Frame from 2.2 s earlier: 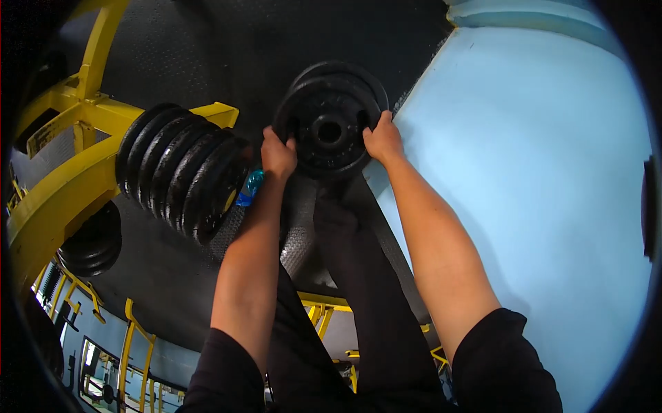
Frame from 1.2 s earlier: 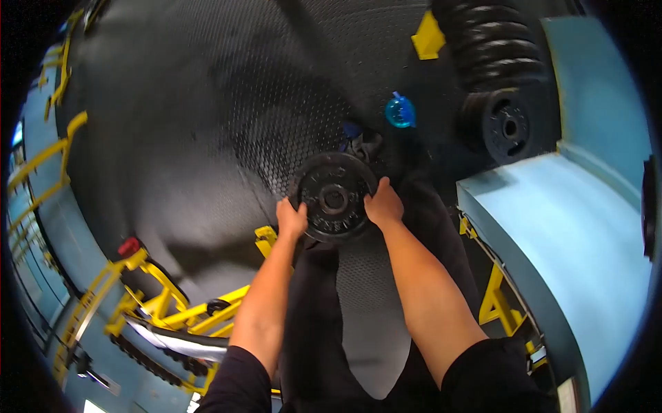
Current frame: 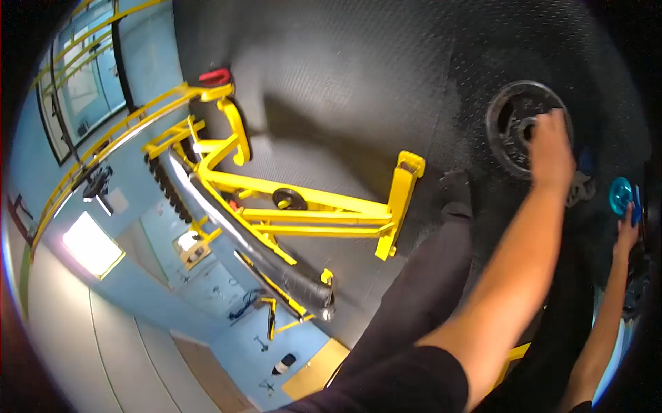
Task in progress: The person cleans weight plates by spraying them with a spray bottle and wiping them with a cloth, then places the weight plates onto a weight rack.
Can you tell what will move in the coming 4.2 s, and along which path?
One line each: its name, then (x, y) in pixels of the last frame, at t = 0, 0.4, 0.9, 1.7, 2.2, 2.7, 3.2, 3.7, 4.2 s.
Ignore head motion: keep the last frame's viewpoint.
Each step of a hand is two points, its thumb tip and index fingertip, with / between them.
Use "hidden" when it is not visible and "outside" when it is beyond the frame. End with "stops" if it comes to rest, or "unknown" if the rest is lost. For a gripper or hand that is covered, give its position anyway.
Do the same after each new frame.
black weight plate: (525, 130) (533, 144) stops
blue spray bottle: (624, 198) (598, 242) (470, 347) (536, 258) (528, 208) (515, 218) (516, 222) (577, 222) (606, 222)
left hand: (557, 137)/(551, 116) (513, 220)/(521, 185) (466, 346)/(476, 301) (485, 260)/(486, 231) (513, 124)/(508, 96) (520, 98)/(515, 70) (512, 90)/(504, 62) (544, 118)/(540, 89) unknown
right hand: (617, 202)/(627, 205) (607, 249)/(616, 244) (476, 347)/(509, 317) (537, 236)/(545, 216) (523, 190)/(532, 170) (517, 197)/(522, 194) (521, 199)/(524, 198) (588, 221)/(595, 224) (596, 223)/(607, 240)

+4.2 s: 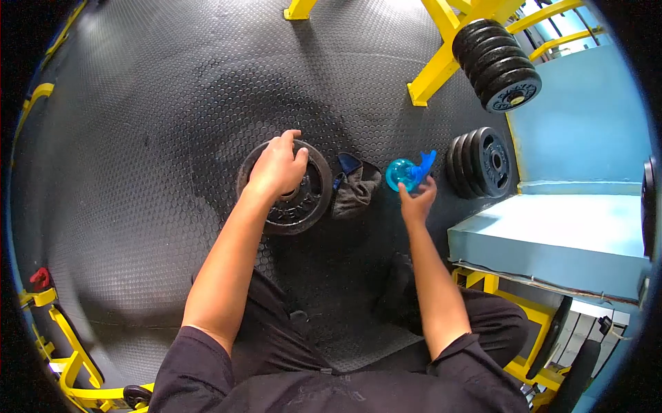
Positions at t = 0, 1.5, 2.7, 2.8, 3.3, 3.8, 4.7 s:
gray and blue cloth: (355, 187) (297, 176) (327, 211) (323, 222) (306, 217) (329, 189) (322, 184)
right hand: (401, 186)/(424, 182) (271, 217)/(258, 196) (291, 238)/(293, 201) (272, 248)/(272, 212) (296, 242)/(280, 224) (299, 141)/(298, 136) (338, 211)/(339, 204)

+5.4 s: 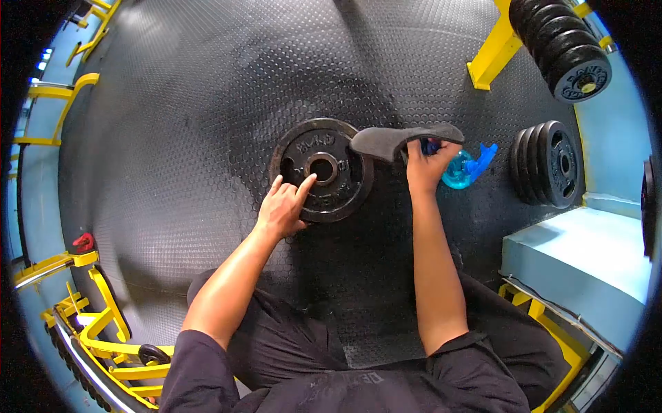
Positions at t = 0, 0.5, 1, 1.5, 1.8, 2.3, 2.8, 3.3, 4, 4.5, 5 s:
black weight plate: (322, 170) (352, 176) (373, 149) (363, 99) (364, 118) (327, 104) (296, 120) (295, 117) (305, 127) (303, 234) hidden
gray and blue cloth: (403, 140) (396, 181) (391, 151) (361, 105) (374, 89) (341, 171) (309, 100) (324, 135) (392, 108) stops
left hand: (301, 224)/(309, 182) (345, 240)/(333, 209) (356, 208)/(311, 177) (315, 120)/(322, 149) (292, 104)/(286, 140) (273, 99)/(286, 101) (246, 122)/(263, 120) (246, 125)/(265, 122) (262, 124)/(281, 135) (271, 231)/(268, 247) unknown
right hand: (413, 135)/(438, 134) (414, 168)/(404, 167) (402, 130)/(385, 138) (342, 148)/(345, 120) (383, 89)/(367, 95) (303, 172)/(306, 170) (298, 96)/(308, 87) (330, 161)/(331, 142) (319, 105)/(312, 90) (347, 198)/(354, 183) unknown

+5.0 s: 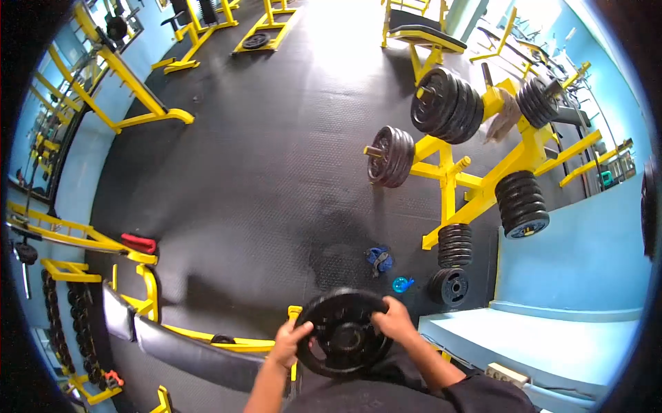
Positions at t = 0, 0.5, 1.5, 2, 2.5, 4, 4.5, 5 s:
black weight plate: (344, 333) (320, 172) (406, 14) (465, 34) (485, 59) (491, 80) (492, 82) (492, 86)
left hand: (312, 327)/(312, 319) (271, 154)/(284, 168) (392, 1)/(390, 10) (465, 24)/(459, 32) (498, 66)/(489, 69) (505, 82)/(502, 96) (500, 83)/(505, 93) (502, 90)/(508, 97)
right hand: (372, 314)/(377, 308) (351, 152)/(350, 163) (424, 20)/(424, 26) (477, 45)/(475, 51) (486, 60)/(483, 67) (480, 71)/(478, 76) (479, 72)/(476, 77) (478, 78)/(474, 82)

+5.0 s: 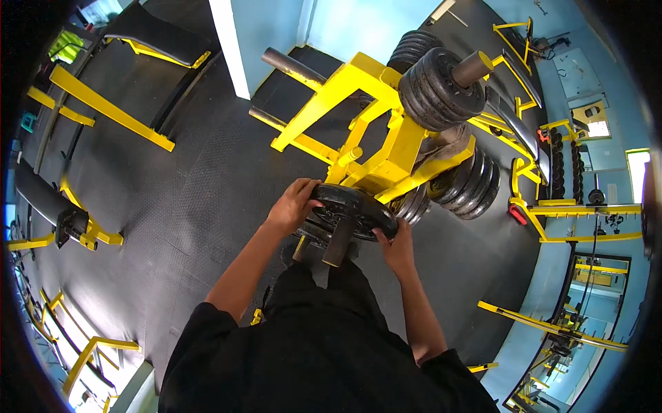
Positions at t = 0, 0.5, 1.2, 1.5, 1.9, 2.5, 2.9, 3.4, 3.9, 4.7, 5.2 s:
black weight plate: (349, 213) (358, 197) (361, 194) (363, 196) (370, 205) (370, 205) (370, 205) (370, 205) (370, 205) hidden hidden
left hand: (318, 204)/(320, 182) (323, 184)/(324, 170) (339, 148)/(338, 147) (324, 165)/(319, 159) (324, 275)/(318, 271) (402, 271)/(397, 267) (456, 237)/(450, 237) (475, 201)/(470, 201) (475, 194)/(470, 197) (465, 111)/(461, 114) (472, 101)/(469, 104)
right hand: (377, 231)/(394, 220) (382, 220)/(398, 209) (379, 212)/(400, 204) (378, 221)/(404, 203) (419, 306)/(429, 299) (459, 298)/(459, 296) (479, 304)/(474, 308) (513, 242)/(510, 245) (521, 169)/(519, 172) (479, 81)/(478, 84) (441, 46)/(441, 46)

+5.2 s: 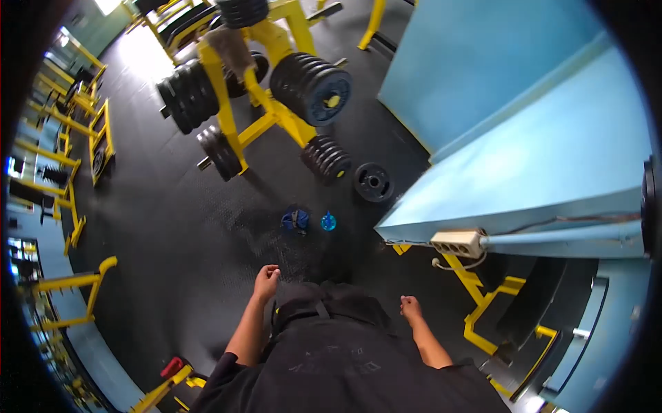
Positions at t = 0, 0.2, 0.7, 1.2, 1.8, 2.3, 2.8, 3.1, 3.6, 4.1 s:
blue spray bottle: (328, 221) (328, 221) (328, 221) (328, 221) (326, 221) (352, 220) (352, 229) (352, 226) (346, 234) (352, 232)
left hand: (278, 270)/(277, 267) (280, 280)/(279, 277) (277, 281)/(276, 278) (300, 244)/(300, 241) (321, 239)/(318, 229) (351, 200)/(345, 192) (361, 180)/(352, 175) (360, 189)/(351, 184) (355, 194)/(343, 188) (354, 195)/(343, 187)
right hand: (400, 297)/(401, 300) (393, 275)/(395, 278) (360, 264)/(366, 256) (343, 251)/(349, 234) (322, 224)/(326, 208) (348, 214)/(355, 206) (347, 228)/(356, 213) (356, 227)/(360, 216) (353, 235)/(350, 229) (379, 191)/(389, 189)

